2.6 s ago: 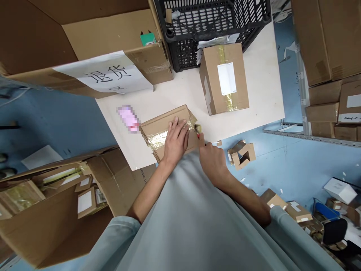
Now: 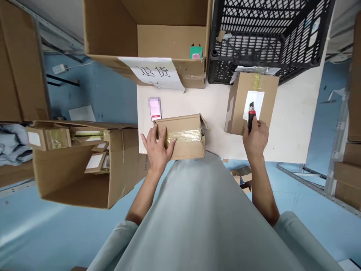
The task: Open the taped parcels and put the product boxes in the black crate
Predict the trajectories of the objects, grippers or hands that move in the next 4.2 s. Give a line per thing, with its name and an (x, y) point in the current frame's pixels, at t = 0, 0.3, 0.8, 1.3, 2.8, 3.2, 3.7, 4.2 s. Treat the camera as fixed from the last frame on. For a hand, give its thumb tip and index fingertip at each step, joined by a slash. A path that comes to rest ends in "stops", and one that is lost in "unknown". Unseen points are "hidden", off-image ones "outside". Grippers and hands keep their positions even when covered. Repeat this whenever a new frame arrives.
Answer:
taped cardboard parcel: (180, 137) (174, 135) (164, 138) (186, 138) (189, 140) (187, 133) stops
crumpled white packing wrap: hidden hidden hidden hidden (196, 131) (196, 131) (196, 127) (190, 123)
left hand: (175, 139)/(166, 127) (163, 138)/(155, 126) (140, 140)/(139, 130) (158, 139)/(163, 131) (170, 148)/(162, 136) (172, 147)/(171, 133) (189, 135)/(197, 127) (188, 122)/(187, 123)
right hand: (248, 126)/(253, 116) (224, 127)/(222, 123) (194, 132)/(194, 133) (210, 139)/(212, 136) (209, 114)/(210, 114) (207, 123)/(211, 120) (202, 136)/(205, 130) (191, 129)/(192, 119)

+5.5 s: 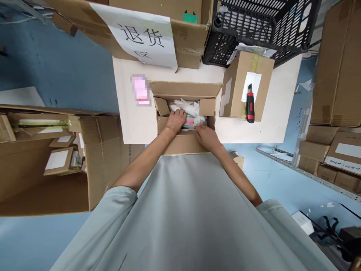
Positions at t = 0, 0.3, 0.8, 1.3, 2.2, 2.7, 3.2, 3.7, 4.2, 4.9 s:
taped cardboard parcel: (186, 120) (186, 118) (178, 120) stops
green and pink product box: (192, 121) (193, 124) (191, 134) (196, 134) hidden hidden hidden hidden hidden hidden
left hand: (181, 121)/(185, 116) (178, 123)/(183, 116) (176, 118)/(184, 109) (187, 104)/(174, 52) (194, 84)/(188, 72) (194, 79)/(171, 55) (184, 78)/(194, 75) (191, 80)/(190, 71) (193, 81)/(176, 67) (195, 78)/(197, 80)
right hand: (195, 132)/(194, 130) (199, 129)/(197, 126) (198, 126)/(197, 111) (199, 121)/(209, 97) (210, 106)/(194, 112) (189, 118)/(197, 95) (216, 110)/(201, 106) (219, 109)/(202, 104) (195, 119)/(204, 103) (220, 108)/(207, 107)

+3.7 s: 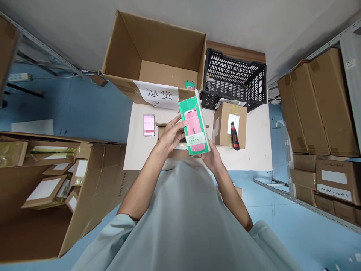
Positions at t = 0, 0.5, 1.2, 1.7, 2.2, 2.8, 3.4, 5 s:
green and pink product box: (194, 126) (191, 124) (201, 119) (200, 117) (201, 120) (207, 120) (218, 119) (213, 70)
left hand: (189, 121)/(189, 115) (190, 121)/(180, 112) (192, 120)/(194, 120) (192, 122)/(186, 117) (200, 126)/(189, 117) (197, 124)/(191, 117) (207, 127)/(198, 118) (205, 67)/(204, 59)
right hand: (208, 138)/(197, 135) (191, 145)/(198, 134) (209, 137)/(201, 137) (212, 136)/(210, 130) (193, 143)/(202, 130) (211, 137)/(201, 134) (218, 133)/(211, 129) (212, 80)/(212, 79)

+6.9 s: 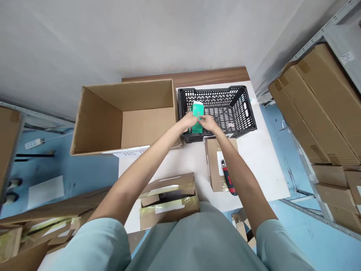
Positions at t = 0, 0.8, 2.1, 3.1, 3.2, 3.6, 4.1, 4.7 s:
taped cardboard parcel: (168, 200) (172, 198) outside hidden hidden hidden hidden hidden
right hand: (195, 121)/(197, 117) (191, 205)/(197, 187) outside outside/(273, 266) (269, 268)/(265, 252) (234, 211)/(233, 200) (227, 185)/(225, 177) (233, 184)/(231, 175)

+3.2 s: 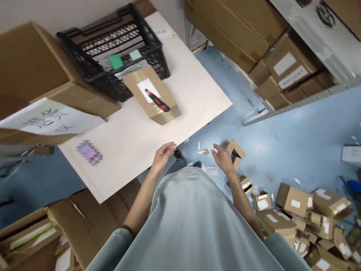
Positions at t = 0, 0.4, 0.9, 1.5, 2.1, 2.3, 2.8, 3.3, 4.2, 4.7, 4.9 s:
red and black utility knife: (157, 101) (157, 101) (152, 99) (156, 101) (186, 100) (184, 98) (186, 101) stops
taped cardboard parcel with white labels: (151, 94) (151, 94) (151, 94) (149, 92) (149, 94) (152, 96) (157, 107) (156, 116) (139, 142) (140, 139) (143, 142)
left hand: (176, 148)/(175, 143) (135, 144)/(139, 138) (125, 134)/(133, 133) (149, 118)/(150, 114) (168, 110)/(163, 104) (171, 115)/(164, 110) (167, 134)/(159, 128) (136, 133)/(136, 133) (123, 167)/(109, 159) unknown
right hand: (212, 150)/(211, 145) (164, 123)/(166, 119) (149, 106)/(149, 103) (164, 109)/(160, 103) (191, 106)/(190, 104) (187, 101)/(187, 99) (157, 67)/(160, 80) (172, 92)/(173, 100) (151, 140)/(154, 141) (154, 133)/(156, 137) (158, 124)/(158, 128)

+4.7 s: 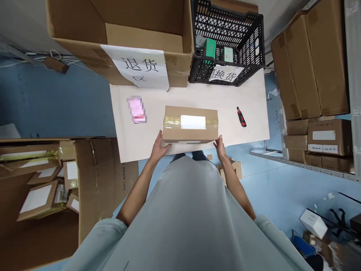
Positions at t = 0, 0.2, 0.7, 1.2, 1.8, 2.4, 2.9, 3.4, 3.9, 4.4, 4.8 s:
taped cardboard parcel with white labels: (191, 125) (196, 130) (197, 131) (203, 120) (207, 120) (221, 116) (211, 121) (198, 126) (203, 124) (212, 133) (211, 130)
right hand: (220, 133)/(210, 133) (230, 129)/(217, 127) (226, 134)/(219, 133) (228, 127)/(224, 127) (229, 119)/(227, 121) (243, 118)/(240, 121) (233, 117)/(233, 122) (211, 127)/(211, 132) (226, 120)/(226, 126) (235, 139)/(235, 144) (232, 131)/(234, 137)

